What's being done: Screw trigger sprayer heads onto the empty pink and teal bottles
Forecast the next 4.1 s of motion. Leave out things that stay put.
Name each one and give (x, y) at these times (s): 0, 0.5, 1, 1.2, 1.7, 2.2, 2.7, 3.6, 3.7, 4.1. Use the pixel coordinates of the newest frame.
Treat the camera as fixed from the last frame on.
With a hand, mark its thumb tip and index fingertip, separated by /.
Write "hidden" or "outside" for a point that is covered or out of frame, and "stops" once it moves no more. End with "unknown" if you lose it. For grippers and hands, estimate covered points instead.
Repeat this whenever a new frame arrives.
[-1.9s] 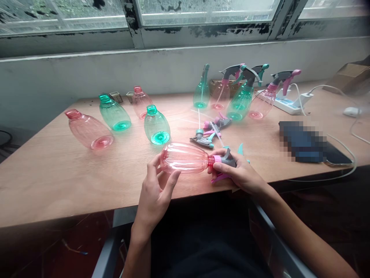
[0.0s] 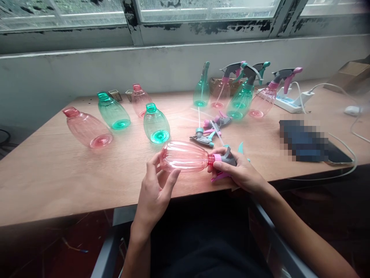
left hand: (177, 169)/(164, 151) (177, 170)/(164, 151) (178, 170)/(165, 151) (178, 170)/(165, 151) (177, 169)/(165, 151) (176, 170)/(164, 151) (175, 170)/(163, 151) (170, 169)/(163, 155) (168, 169)/(161, 154) (177, 174)/(164, 159)

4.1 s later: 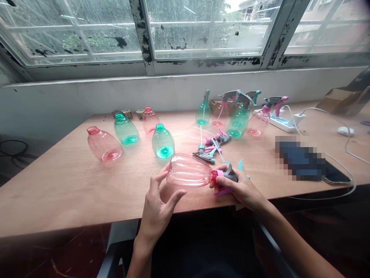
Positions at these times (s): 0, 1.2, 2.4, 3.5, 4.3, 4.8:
left hand: (182, 188)/(171, 173) (186, 189)/(170, 162) (185, 187)/(174, 164) stops

